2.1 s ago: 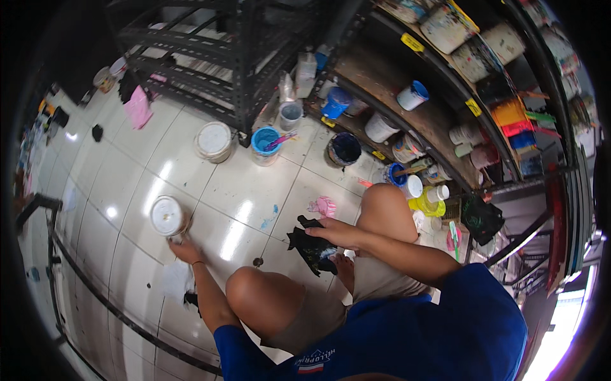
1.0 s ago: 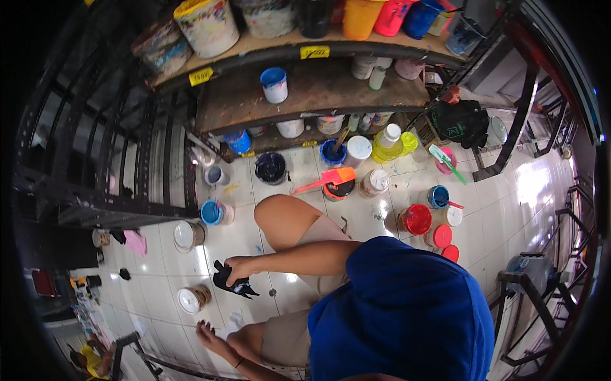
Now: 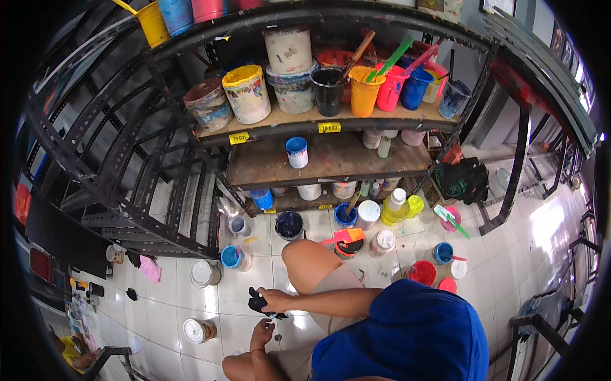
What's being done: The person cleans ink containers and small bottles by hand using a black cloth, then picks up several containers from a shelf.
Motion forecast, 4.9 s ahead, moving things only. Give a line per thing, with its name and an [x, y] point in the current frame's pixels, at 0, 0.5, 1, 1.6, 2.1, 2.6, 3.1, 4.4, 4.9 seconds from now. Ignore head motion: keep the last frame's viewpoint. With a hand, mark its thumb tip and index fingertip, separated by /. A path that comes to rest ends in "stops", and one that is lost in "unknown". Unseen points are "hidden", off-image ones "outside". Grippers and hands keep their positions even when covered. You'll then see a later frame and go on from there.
black cleaning cloth: [261, 303] [268, 298] [262, 294] [291, 268] [317, 272] [238, 290] [272, 341] [281, 305] [288, 309]
left hand: [274, 324]/[271, 321] [273, 321]/[271, 316] [269, 322]/[268, 318] [294, 319]/[299, 315] [315, 293]/[313, 284] [237, 300]/[234, 298] [279, 345]/[273, 350] outside outside
right hand: [264, 310]/[260, 292] [271, 305]/[267, 288] [265, 302]/[264, 288] [291, 273]/[300, 260] [321, 275]/[325, 264] [289, 299]/[289, 294] [297, 294]/[295, 291] [285, 312]/[282, 312] [296, 309]/[294, 311]

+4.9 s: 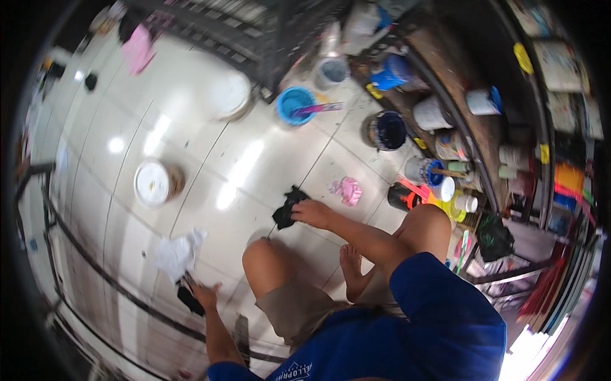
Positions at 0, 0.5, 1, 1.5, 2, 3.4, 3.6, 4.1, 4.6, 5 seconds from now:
black cleaning cloth: [289, 208] [289, 168] stops
small jar with smeared white lid: [438, 230] [438, 230] [438, 230] [438, 230] [435, 231] [450, 255] stops
black ink tub with orange spatula: [404, 196] [404, 196] [404, 196] [404, 196] [404, 196] [430, 234] [429, 236] [434, 242] stops
white tub with colourful logo: [432, 114] [432, 114] [432, 114] [432, 114] [432, 114] [432, 114] [432, 114] [432, 114] [431, 118] [431, 128]
left hand: [219, 286]/[186, 276] [208, 280]/[186, 275] [192, 260]/[177, 258] [327, 247]/[324, 246] [318, 239]/[313, 238] [323, 241]/[317, 239] [321, 240]/[314, 239] [315, 234]/[309, 233] stops
right hand: [300, 215]/[295, 214] [298, 190]/[291, 178] [408, 228]/[401, 216] [372, 234]/[373, 222] [395, 217]/[413, 212] [393, 219]/[411, 210] [396, 218]/[415, 213] [402, 147]/[405, 144] [422, 112]/[445, 123] [417, 127]/[441, 131]

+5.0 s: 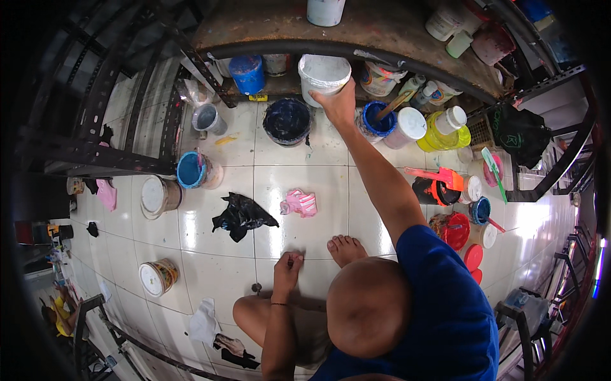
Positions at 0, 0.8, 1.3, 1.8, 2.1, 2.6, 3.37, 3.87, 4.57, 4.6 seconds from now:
white tub with colourful logo: [324, 79] [354, 148] [277, 245] [276, 290] [286, 236] [243, 41] [271, 164] [271, 194] [223, 293] [225, 298]
left hand: [301, 257]/[298, 258] [329, 223]/[299, 199] [257, 273]/[273, 198] [228, 289]/[270, 213] [252, 237]/[253, 202] [260, 253]/[262, 250] [278, 260]/[279, 256] [275, 260]/[277, 256] [255, 319]/[218, 231] [254, 322]/[218, 233]
right hand: [313, 92]/[346, 71] [337, 169]/[373, 120] [390, 225]/[371, 184] [320, 295]/[294, 218] [304, 252]/[287, 185] [247, 95]/[275, 20] [276, 179]/[284, 121] [281, 204]/[272, 151] [247, 341]/[240, 214] [247, 348]/[240, 217]

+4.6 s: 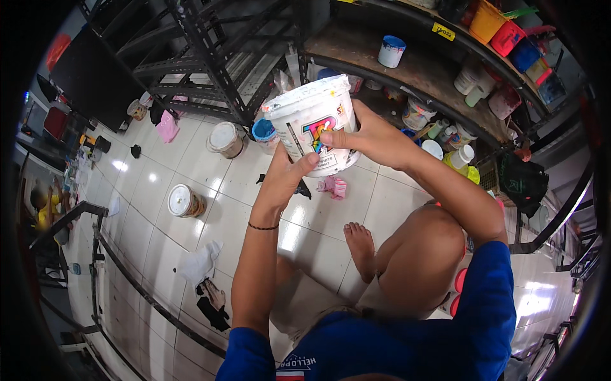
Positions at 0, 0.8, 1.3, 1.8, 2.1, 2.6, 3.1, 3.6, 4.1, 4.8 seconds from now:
white tub with colourful logo: [313, 126] [287, 135] [310, 121] [331, 33] [336, 38] stops
small white can with blue top: [391, 51] [391, 51] [391, 51] [391, 51] [391, 51] [392, 52] [462, 129] [482, 147] [493, 120] [495, 116]
left hand: [315, 152]/[306, 124] [271, 160]/[281, 136] [310, 142]/[299, 120] [291, 168]/[286, 163] [304, 214]/[304, 213] [342, 283]/[348, 282] [348, 311]/[352, 309] [355, 315]/[342, 312] [309, 228]/[311, 235] [313, 229]/[313, 233]
right hand: [320, 136]/[330, 108] [359, 123]/[350, 114] [325, 150]/[323, 113] [323, 51]/[353, 36] [341, 62]/[365, 48] [381, 61]/[412, 54] [455, 134]/[481, 128] [475, 148]/[502, 149] [484, 121]/[508, 131] [472, 93]/[491, 100]

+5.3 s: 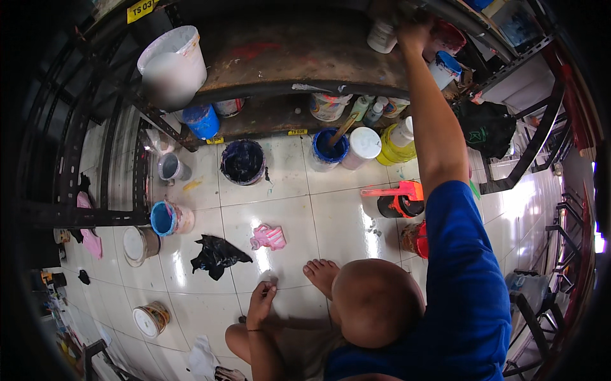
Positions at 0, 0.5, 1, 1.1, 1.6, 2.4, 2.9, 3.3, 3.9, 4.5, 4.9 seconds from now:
small pale green bottle: [411, 11] [404, 15] [408, 49] [405, 69] [239, 377] outside outside outside hidden outside hidden
white Plastisol Ink jar: [382, 36] [385, 35] [357, 108] [343, 160] outside outside outside outside outside outside outside
left hand: [276, 287]/[276, 287] [273, 288]/[273, 289] [265, 281]/[259, 273] [272, 282]/[255, 259] outside outside outside outside unknown
right hand: [400, 13]/[431, 12] [374, 36]/[412, 29] [348, 120]/[367, 60] [332, 176]/[349, 79] outside/[207, 334] outside/[152, 347] outside/[167, 371] outside/[160, 367] outside outside/[146, 362] outside

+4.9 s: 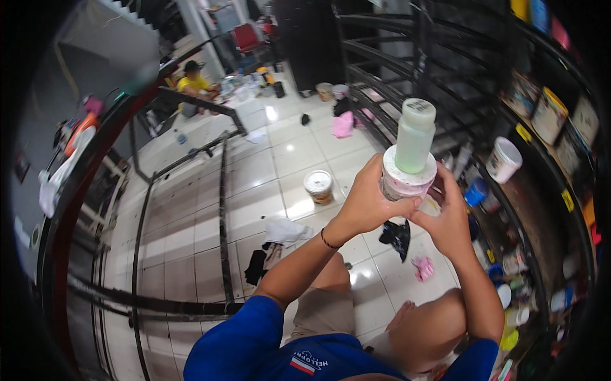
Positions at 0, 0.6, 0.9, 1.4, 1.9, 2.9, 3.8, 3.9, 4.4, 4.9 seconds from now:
small pale green bottle: [415, 135] [175, 37] [124, 35] [106, 60] hidden hidden hidden hidden hidden hidden
white Plastisol Ink jar: [408, 176] [174, 16] [133, 57] [113, 77] hidden hidden hidden hidden hidden hidden
pink ink tub with lid: hidden hidden hidden hidden hidden hidden [506, 237] [504, 236] [498, 246] [479, 242]
left hand: [415, 200]/[401, 153] [191, 19]/[166, 32] [148, 52]/[129, 62] [151, 74]/[147, 65] [315, 149]/[320, 124] [414, 286]/[418, 283] [414, 287]/[419, 283] [413, 287]/[418, 284] [412, 287]/[418, 284] [453, 267]/[457, 235]
right hand: [407, 214]/[432, 163] [413, 231]/[425, 187] [416, 240]/[425, 196] [417, 246]/[422, 208] [435, 248]/[436, 221] [511, 235]/[522, 234] [501, 234]/[514, 248] [496, 235]/[511, 246] [485, 249]/[499, 254] [463, 251]/[483, 247]

